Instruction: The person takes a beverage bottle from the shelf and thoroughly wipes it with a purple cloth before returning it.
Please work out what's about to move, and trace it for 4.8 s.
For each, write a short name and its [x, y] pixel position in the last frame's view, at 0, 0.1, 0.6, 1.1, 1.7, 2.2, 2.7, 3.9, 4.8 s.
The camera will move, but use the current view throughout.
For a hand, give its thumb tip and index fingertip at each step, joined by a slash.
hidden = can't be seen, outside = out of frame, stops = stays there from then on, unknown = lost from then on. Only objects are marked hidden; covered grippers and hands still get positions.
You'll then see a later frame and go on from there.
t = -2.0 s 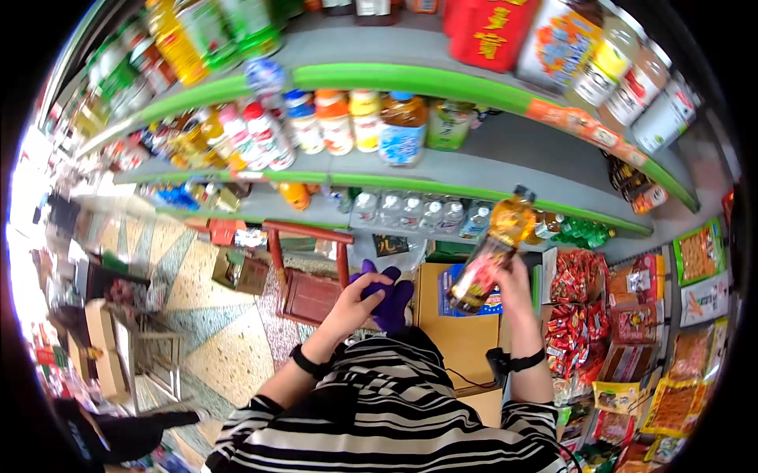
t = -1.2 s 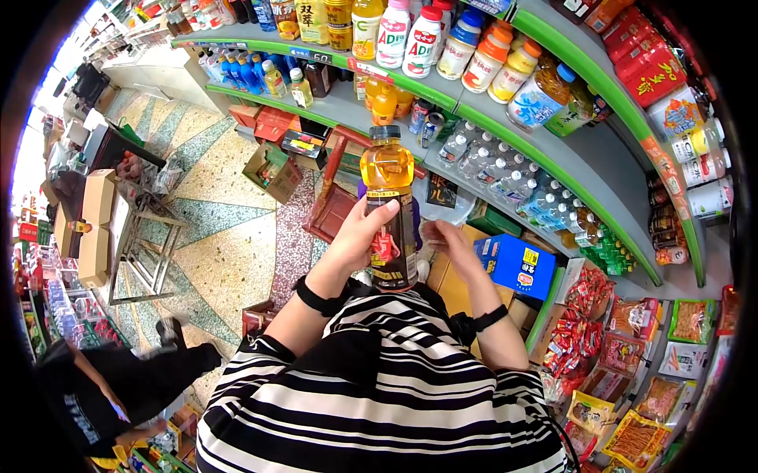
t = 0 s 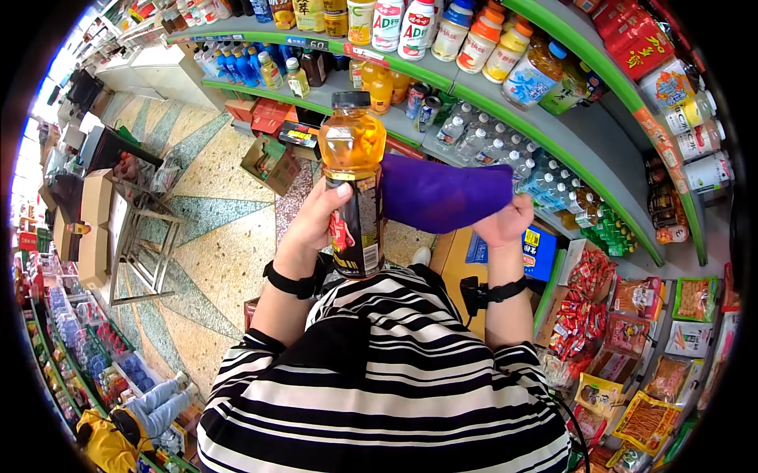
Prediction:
amber drink bottle with black label: [354, 187] [354, 188] [362, 192] [365, 198] [375, 200] [396, 196] [401, 200] [381, 227] [399, 212]
purple cloth: [444, 194] [445, 201] [437, 206] [428, 210] [471, 197] [449, 200] [423, 183] [427, 189] [426, 200]
left hand: [343, 184]/[368, 166] [341, 185]/[371, 167] [361, 198]/[373, 171] [366, 207]/[375, 177] [383, 215]/[388, 185] [410, 216]/[401, 178] [381, 208]/[375, 177] [405, 245]/[402, 210] [401, 218]/[393, 187]
right hand: [519, 195]/[484, 169] [496, 189]/[465, 170] [417, 199]/[409, 180] [448, 183]/[419, 168] [480, 180]/[464, 158] [412, 182]/[426, 150] [414, 153]/[419, 140] [429, 174]/[425, 157] [402, 179]/[408, 167]

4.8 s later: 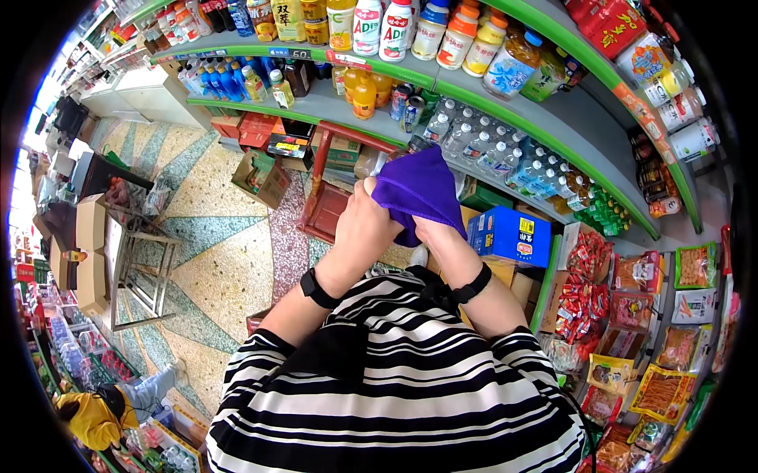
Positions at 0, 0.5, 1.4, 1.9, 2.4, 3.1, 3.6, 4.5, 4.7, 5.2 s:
amber drink bottle with black label: [394, 207] [402, 187] [440, 200] [489, 229] [519, 240] [535, 253] [551, 264] [539, 270] [532, 259] [541, 240]
purple cloth: [420, 192] [437, 176] [470, 196] [452, 217] [544, 251] [526, 274] [544, 284] [509, 287] [513, 301] [539, 281]
left hand: [398, 213]/[387, 184] [404, 235]/[383, 197] [436, 243]/[416, 210] [472, 248]/[486, 270] [510, 282]/[501, 270] [506, 302]/[504, 264] [534, 300]/[521, 286] [558, 241]/[552, 221] [552, 219]/[540, 203] [559, 220]/[540, 202]
right hand: [395, 174]/[400, 162] [429, 165]/[428, 151] [463, 178]/[464, 169] [512, 202]/[505, 191] [545, 236]/[542, 221] [527, 251]/[524, 244] [545, 272]/[543, 262] [503, 279]/[502, 265] [511, 287]/[515, 269] [534, 259]/[544, 256]

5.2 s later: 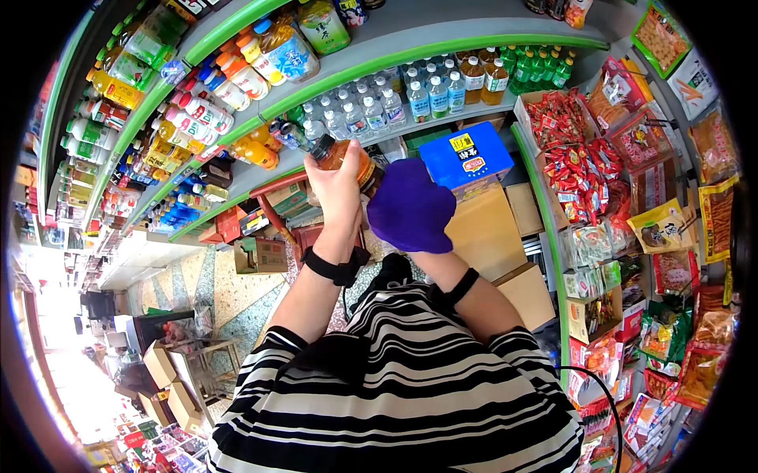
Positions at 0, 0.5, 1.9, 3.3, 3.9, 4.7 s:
amber drink bottle with black label: [361, 174] [354, 175] [371, 173] [363, 170] [398, 183] [421, 186]
purple cloth: [411, 207] [431, 206] [435, 215] [427, 181] [432, 199] [448, 211]
left hand: [353, 143]/[332, 145] [323, 142]/[323, 143] [319, 145]/[326, 144] [389, 182]/[337, 154] [396, 190]/[383, 151] [422, 242]/[404, 201]
right hand: [382, 193]/[394, 181] [399, 203]/[406, 168] [433, 179]/[411, 181] [390, 197]/[403, 167] [385, 208]/[397, 163] [449, 176]/[438, 166]

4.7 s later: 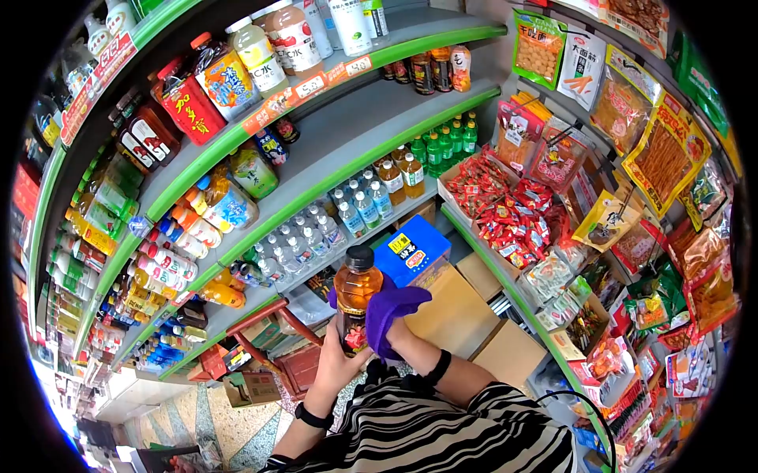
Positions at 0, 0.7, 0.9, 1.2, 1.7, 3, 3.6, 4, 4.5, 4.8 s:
amber drink bottle with black label: [356, 302] [364, 331] [365, 322] [361, 313] [347, 282] [279, 304] [255, 306] [225, 312] [252, 325] [245, 292]
purple cloth: [388, 313] [393, 300] [392, 310] [390, 318] [377, 311] [352, 332] [310, 336] [274, 347] [275, 373] [259, 361]
left hand: [371, 346]/[347, 318] [324, 352]/[366, 353] [324, 335]/[376, 351] [332, 324]/[349, 326] [343, 317]/[345, 311] [271, 311]/[314, 298] [257, 311]/[284, 303] [232, 319]/[244, 311] [266, 341]/[265, 330] [257, 326]/[263, 329]
right hand: [380, 285]/[370, 279] [378, 290]/[363, 292] [369, 317]/[359, 315] [368, 317]/[360, 315] [359, 313]/[350, 311] [332, 353]/[324, 329] [286, 353]/[282, 319] [378, 344]/[368, 333] [247, 328]/[250, 305] [250, 298]/[255, 267]

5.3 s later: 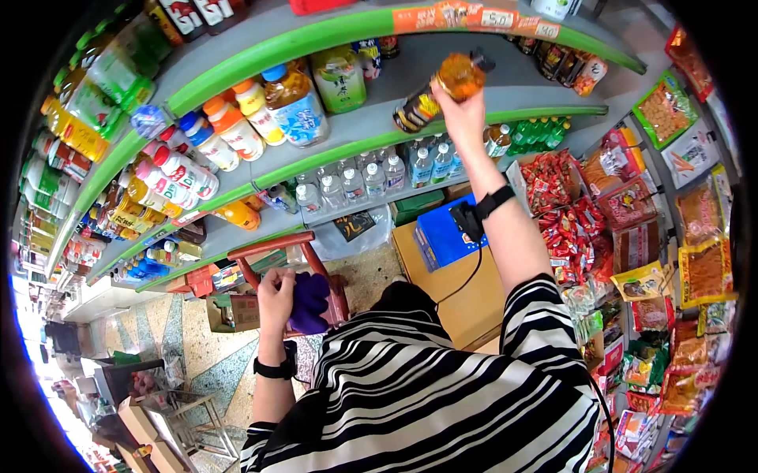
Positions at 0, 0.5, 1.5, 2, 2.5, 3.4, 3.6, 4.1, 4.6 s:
amber drink bottle with black label: [442, 92] [428, 57] [388, 49] [396, 58] stops
purple cloth: [308, 303] [387, 239] [392, 246] [414, 240] [407, 220] [387, 232] [383, 254] [336, 322] [331, 351]
amber drink bottle with black label: [551, 59] [551, 59] [551, 59] [551, 59] [556, 62] [526, 68] [516, 70] [365, 236] [302, 324]
left hand: [290, 271]/[293, 279] [372, 230]/[371, 234] [377, 238]/[378, 243] [400, 227]/[401, 233] [390, 201]/[391, 208] [370, 212]/[372, 218] [365, 233]/[368, 236] [318, 285]/[327, 288] [303, 320]/[304, 312]
right hand: [437, 86]/[454, 75] [419, 54]/[436, 38] [386, 43]/[399, 33] [504, 58]/[512, 60] [546, 66]/[565, 72] [521, 68]/[531, 71] [513, 70]/[511, 72] [361, 275]/[361, 257] [321, 349]/[329, 333]

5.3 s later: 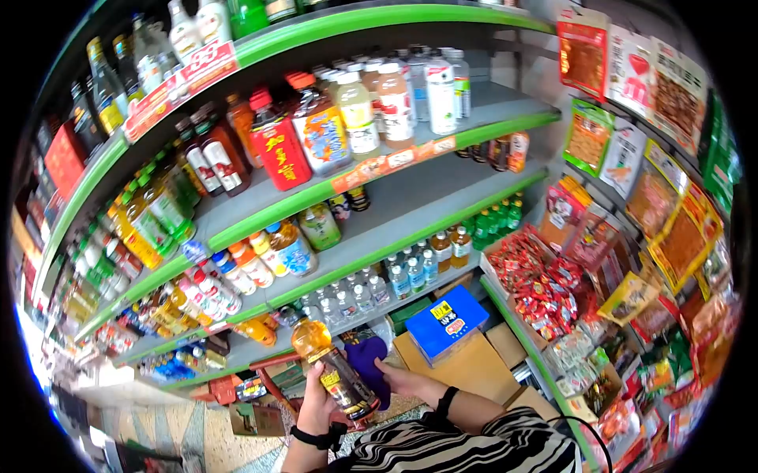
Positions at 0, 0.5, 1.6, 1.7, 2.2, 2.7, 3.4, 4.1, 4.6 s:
purple cloth: [368, 367] [379, 363] [359, 393] [355, 391] [365, 386] [323, 416] [385, 415] [491, 411] [494, 415]
amber drink bottle with black label: [333, 370] [325, 364] [287, 391] [285, 395] [282, 399] [302, 412] [372, 450] [451, 451] [474, 426]
left hand: [318, 362]/[338, 352] [320, 363]/[327, 354] [272, 390]/[291, 376] [269, 391]/[290, 377] [278, 400]/[291, 388] [325, 430]/[309, 405] [378, 451]/[378, 434] [463, 452]/[454, 431] [470, 445]/[458, 427]
right hand: [373, 360]/[358, 369] [399, 353]/[388, 351] [344, 379]/[334, 364] [341, 380]/[330, 364] [347, 382]/[343, 360] [307, 413]/[311, 380] [377, 420]/[370, 409] [481, 412]/[482, 399] [482, 418]/[482, 407]

